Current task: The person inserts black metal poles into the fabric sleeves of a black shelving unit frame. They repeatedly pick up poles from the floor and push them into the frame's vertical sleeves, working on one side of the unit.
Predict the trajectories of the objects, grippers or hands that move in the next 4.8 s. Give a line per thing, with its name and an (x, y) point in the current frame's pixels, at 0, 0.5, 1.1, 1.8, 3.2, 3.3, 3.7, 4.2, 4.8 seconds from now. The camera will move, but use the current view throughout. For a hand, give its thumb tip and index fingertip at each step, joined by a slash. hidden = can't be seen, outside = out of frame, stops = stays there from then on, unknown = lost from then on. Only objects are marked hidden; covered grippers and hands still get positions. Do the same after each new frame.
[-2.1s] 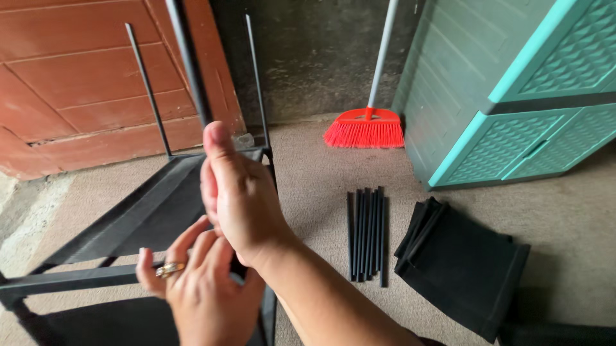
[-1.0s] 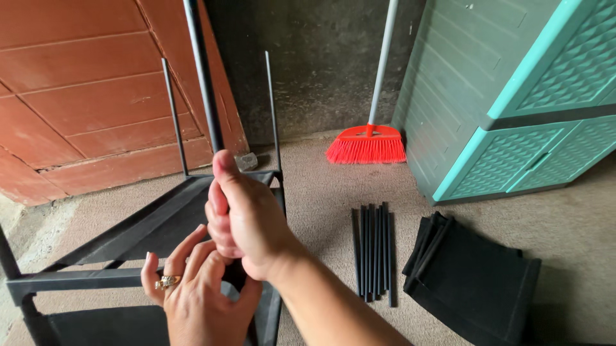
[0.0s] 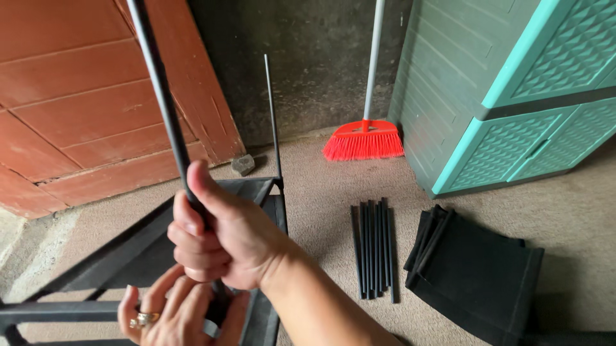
black fabric shelving rack: (154, 274) (165, 272) (152, 273) (176, 263) (160, 252) (161, 252) (166, 252) (152, 259) (141, 266)
black metal pole: (176, 139) (221, 138) (177, 131) (197, 129) (217, 112) (222, 118) (238, 127) (224, 132) (215, 132)
left hand: (241, 296)/(214, 268) (233, 284)/(223, 256) (232, 283)/(213, 262) (173, 179)/(206, 182) (243, 274)/(194, 244) (242, 262)/(194, 242) (246, 273)/(189, 247) (210, 259)/(218, 250) (233, 260)/(224, 248)
right hand: (202, 159)/(206, 236) (225, 186)/(215, 214) (201, 164)/(179, 229) (198, 269)/(194, 251) (201, 197)/(211, 193) (204, 174)/(218, 186) (233, 140)/(224, 171) (230, 142)/(224, 198) (212, 157)/(209, 178)

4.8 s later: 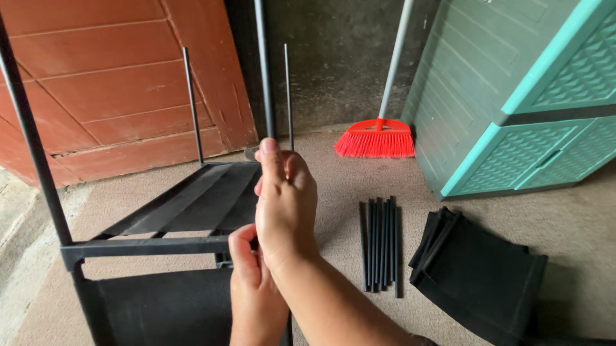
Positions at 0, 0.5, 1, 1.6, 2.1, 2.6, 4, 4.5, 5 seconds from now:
black fabric shelving rack: (188, 240) (179, 249) (184, 246) (184, 237) (186, 230) (189, 224) hidden (217, 229) (207, 227)
black metal pole: (269, 115) (251, 108) (292, 102) (258, 109) (262, 112) (284, 103) (385, 253) (390, 245) (390, 245)
left hand: (272, 240)/(262, 229) (254, 256)/(264, 253) (261, 268)/(274, 263) (254, 252)/(269, 244) (259, 248)/(269, 243) (259, 245)/(271, 241) unknown
right hand: (270, 138)/(256, 160) (255, 131)/(253, 183) (302, 101)/(268, 139) (266, 138)/(247, 166) (272, 139)/(252, 165) (292, 127)/(264, 144) (386, 276)/(381, 267) (385, 276)/(385, 264) (367, 267)/(370, 255)

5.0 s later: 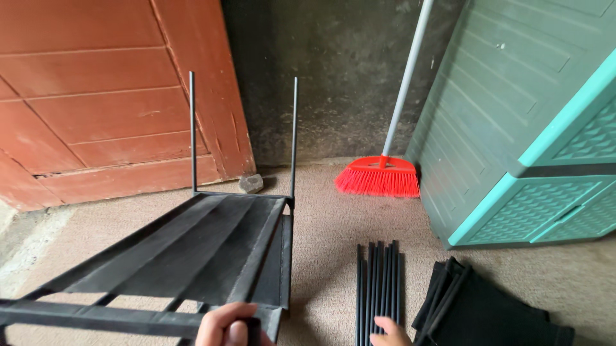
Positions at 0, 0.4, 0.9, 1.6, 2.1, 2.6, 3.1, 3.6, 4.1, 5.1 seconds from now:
black fabric shelving rack: (183, 284) (175, 294) (126, 343) (117, 342) (145, 327) (158, 323) outside outside outside (138, 329)
black metal pole: outside outside outside outside outside outside outside outside (93, 126) (108, 149)
left hand: (232, 318)/(245, 313) (242, 316)/(258, 309) (226, 321)/(189, 275) outside outside/(19, 290) (26, 295)/(57, 298) (107, 276)/(122, 271) (141, 284)/(152, 280) (169, 293)/(175, 281) (209, 322)/(194, 318)
right hand: (370, 325)/(373, 308) (363, 278)/(359, 262) (246, 330)/(248, 300) outside (243, 299)/(256, 280) outside/(227, 279) outside/(194, 297) outside/(207, 295) (207, 313)/(229, 292) (164, 259)/(149, 264)

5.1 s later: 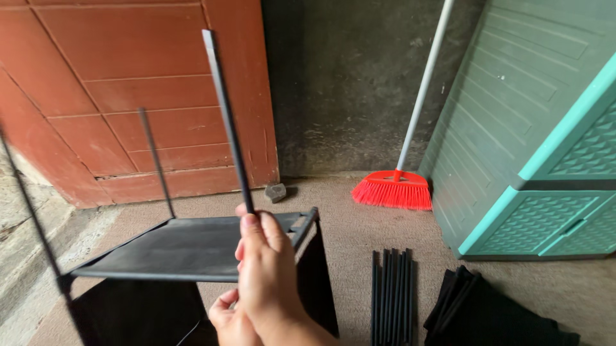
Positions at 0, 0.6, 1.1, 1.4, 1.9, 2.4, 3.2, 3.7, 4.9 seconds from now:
black fabric shelving rack: (197, 288) (199, 294) (210, 302) (214, 299) (216, 295) (208, 280) (218, 290) (221, 291) (228, 298)
black metal pole: (235, 149) (244, 159) (255, 187) (263, 183) (287, 192) (229, 164) (178, 170) (173, 169) (285, 192)
left hand: (249, 287)/(236, 286) (260, 279)/(264, 277) (263, 281)/(278, 290) (255, 279)/(276, 290) (277, 283)/(292, 279) (222, 266)/(244, 267) (170, 192)/(195, 222) (173, 196)/(194, 232) (287, 306)/(291, 290)
right hand: (249, 218)/(235, 223) (253, 209)/(250, 247) (257, 209)/(257, 254) (265, 212)/(247, 244) (291, 203)/(281, 245) (238, 268)/(245, 249) (218, 309)/(214, 283) (216, 319)/(214, 302) (278, 209)/(267, 225)

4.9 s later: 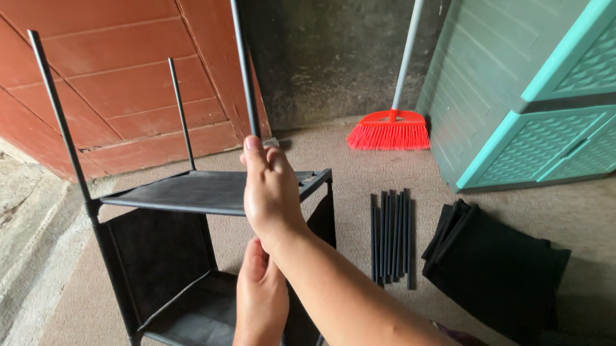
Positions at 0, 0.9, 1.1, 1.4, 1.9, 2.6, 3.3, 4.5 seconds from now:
black fabric shelving rack: (217, 240) (210, 251) (210, 251) (219, 246) (211, 247) (217, 239) (211, 247) (198, 243)
black metal pole: (252, 111) (223, 128) (221, 125) (261, 120) (224, 121) (233, 118) (231, 120) (80, 142)
left hand: (280, 243)/(283, 229) (244, 232)/(267, 246) (243, 243)/(264, 251) (280, 246)/(287, 231) (246, 239)/(271, 256) (256, 241)/(279, 239) (259, 249)/(267, 235) (83, 155)/(154, 155)
right hand: (253, 138)/(246, 160) (236, 136)/(239, 187) (236, 136)/(225, 188) (266, 142)/(252, 170) (245, 124)/(243, 181) (245, 138)/(247, 187) (245, 144)/(241, 190) (198, 247)/(215, 240)

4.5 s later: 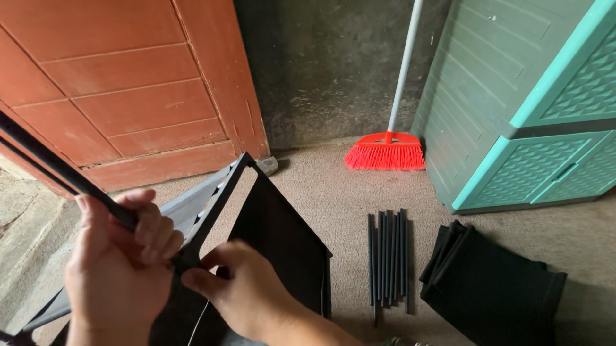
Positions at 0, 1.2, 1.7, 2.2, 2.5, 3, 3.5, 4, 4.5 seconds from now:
black fabric shelving rack: (188, 274) (199, 279) (196, 274) (208, 272) (214, 269) (207, 270) (209, 262) stops
black metal pole: (72, 178) (117, 126) (153, 118) (220, 126) (243, 127) (219, 131) (212, 132) (211, 127) (210, 124)
left hand: (75, 190)/(146, 189) (149, 199)/(180, 190) (186, 244)/(176, 227) (232, 244)/(235, 231) (250, 251)/(247, 235) (243, 249)/(262, 246) (235, 249)/(252, 237) (236, 247)/(256, 236) (234, 250)/(253, 241)
right hand: (187, 279)/(205, 270) (195, 264)/(199, 283) (203, 262)/(206, 270) (230, 191)/(242, 177) (245, 159)/(236, 180) (238, 142)/(231, 197) (215, 179)/(233, 181) (216, 205)/(235, 214) (209, 207)/(230, 202)

